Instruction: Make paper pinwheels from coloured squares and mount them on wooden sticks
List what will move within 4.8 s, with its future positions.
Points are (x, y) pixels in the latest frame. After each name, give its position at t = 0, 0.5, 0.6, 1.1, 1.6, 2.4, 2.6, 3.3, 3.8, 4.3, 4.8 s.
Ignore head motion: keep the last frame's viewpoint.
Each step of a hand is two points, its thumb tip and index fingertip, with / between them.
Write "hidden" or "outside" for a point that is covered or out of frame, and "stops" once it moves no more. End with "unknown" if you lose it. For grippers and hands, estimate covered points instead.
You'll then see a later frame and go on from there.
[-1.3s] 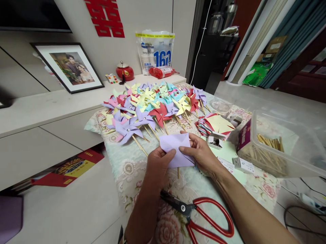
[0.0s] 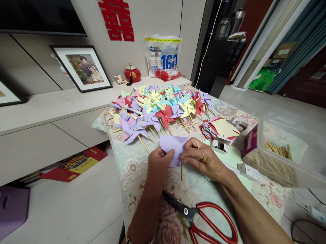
purple paper pinwheel: (174, 149) (176, 149) (177, 150) (177, 149) (177, 150) (178, 151) (182, 155) (186, 162) (189, 151) (185, 148) (184, 152)
left hand: (177, 150)/(176, 148) (180, 152)/(179, 150) (181, 153)/(179, 150) (182, 152)/(180, 150) (182, 153)/(181, 151) (181, 154)/(180, 153) (183, 159)/(183, 157) (182, 165)/(184, 165) (181, 139)/(179, 140) (189, 148)/(185, 145) (187, 151)/(184, 148)
right hand: (183, 159)/(179, 162) (184, 157)/(184, 161) (184, 156)/(185, 160) (185, 155)/(186, 159) (185, 155)/(186, 159) (188, 146)/(190, 147) (192, 145)/(190, 130) (186, 164)/(179, 139) (190, 152)/(189, 130) (187, 149)/(189, 130) (186, 150)/(187, 132)

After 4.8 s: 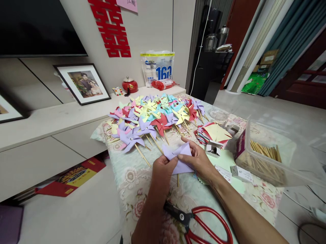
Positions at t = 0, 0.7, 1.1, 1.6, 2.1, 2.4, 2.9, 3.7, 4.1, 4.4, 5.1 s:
purple paper pinwheel: (178, 157) (172, 155) (168, 154) (169, 154) (171, 155) (172, 155) (172, 156) (175, 158) (176, 166) (177, 168) (181, 155)
left hand: (180, 156)/(178, 154) (173, 154)/(173, 152) (168, 153)/(167, 153) (171, 155)/(171, 153) (176, 157)/(175, 154) (177, 158)/(176, 154) (178, 159)/(177, 156) (177, 160)/(177, 159) (177, 168)/(177, 169) (177, 171)/(179, 172) (175, 145)/(177, 148)
right hand: (178, 155)/(181, 138) (179, 154)/(180, 137) (180, 157)/(174, 154) (177, 162)/(176, 164) (177, 161)/(180, 164) (178, 161)/(181, 164) (179, 160)/(182, 163) (185, 147)/(186, 147) (180, 163)/(176, 139) (180, 170)/(173, 144) (184, 157)/(184, 134)

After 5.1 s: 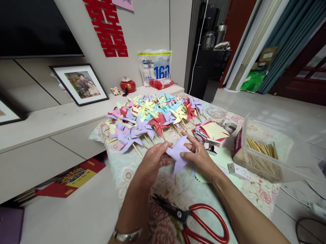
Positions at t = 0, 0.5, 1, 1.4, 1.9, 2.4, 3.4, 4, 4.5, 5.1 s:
purple paper pinwheel: (178, 154) (176, 152) (168, 153) (165, 153) (168, 154) stops
left hand: (171, 144)/(174, 147) (180, 152)/(178, 149) (170, 151)/(170, 149) (167, 151)/(167, 150) (172, 154)/(171, 151) (174, 155)/(174, 153) (174, 155)/(174, 154) (173, 155)/(173, 152) (170, 153)/(171, 150) (170, 154)/(172, 153)
right hand: (181, 155)/(181, 133) (178, 153)/(180, 134) (177, 153)/(178, 134) (175, 158)/(171, 158) (174, 158)/(175, 160) (176, 159)/(177, 161) (177, 158)/(177, 161) (176, 155)/(177, 157) (213, 148)/(212, 153) (212, 147)/(212, 151)

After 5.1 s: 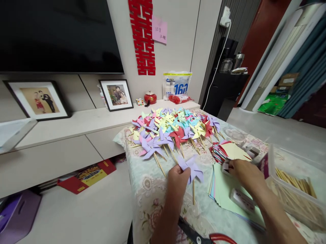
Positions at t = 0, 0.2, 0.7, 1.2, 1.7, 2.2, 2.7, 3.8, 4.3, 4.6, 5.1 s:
purple paper pinwheel: (190, 169) (192, 170) (192, 169) (191, 170) (191, 168) (188, 154) (189, 154) (192, 155) (193, 155) (193, 156) (195, 157)
small metal pin: hidden hidden hidden hidden hidden (207, 153) (203, 154) (197, 157) (197, 157) (198, 157) hidden
left hand: (191, 169)/(192, 168) (191, 169)/(192, 170) (191, 170)/(192, 170) (191, 170)/(193, 168) (193, 167)/(193, 168) (189, 152)/(187, 153) (191, 154)/(190, 154) (197, 156)/(194, 153) (198, 156)/(196, 154) (197, 157)/(196, 156) (198, 157)/(197, 156)
right hand: (233, 169)/(233, 174) (233, 170)/(232, 174) (229, 167)/(230, 171) (233, 165)/(237, 171) (198, 165)/(204, 169) (214, 152)/(210, 154) (204, 152)/(203, 155) (200, 155)/(198, 159) (200, 154)/(199, 160) (200, 156)/(199, 160) (199, 156)/(199, 146)

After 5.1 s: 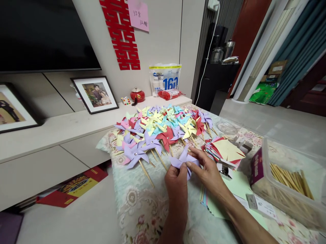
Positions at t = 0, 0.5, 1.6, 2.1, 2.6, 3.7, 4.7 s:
purple paper pinwheel: (184, 162) (184, 162) (184, 163) (186, 163) (188, 165) (222, 164) (199, 172)
wooden stick: (184, 197) (184, 197) (184, 197) (184, 197) (184, 197) (183, 176) (188, 164)
right hand: (188, 162)/(188, 149) (187, 162)/(189, 148) (188, 163)/(187, 152) (188, 163)/(188, 151) (187, 165)/(190, 167) (218, 163)/(217, 164) (198, 168)/(195, 172)

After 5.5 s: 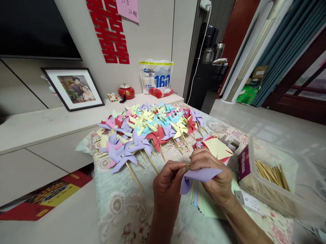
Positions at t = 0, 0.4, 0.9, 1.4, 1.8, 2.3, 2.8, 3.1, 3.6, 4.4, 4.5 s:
purple paper pinwheel: (196, 177) (195, 176) (194, 174) (193, 173) (194, 172) (192, 172) (195, 176) (191, 172) (178, 190) (155, 241) (156, 243)
left hand: (186, 168)/(188, 167) (184, 167)/(186, 167) (182, 169)/(185, 167) (182, 170)/(186, 167) (181, 171)/(186, 168) (179, 173)/(186, 169) (179, 176)/(188, 170) (178, 174)/(187, 169) (174, 192)/(176, 197) (161, 243)/(151, 236) outside/(152, 238)
right hand: (193, 168)/(190, 172) (192, 168)/(188, 173) (190, 167)/(188, 171) (190, 166)/(188, 171) (190, 167)/(187, 165) (191, 166)/(185, 166) (194, 167)/(190, 169) (191, 166)/(188, 166) (178, 186)/(180, 185) (161, 242)/(158, 237) (161, 243)/(158, 237)

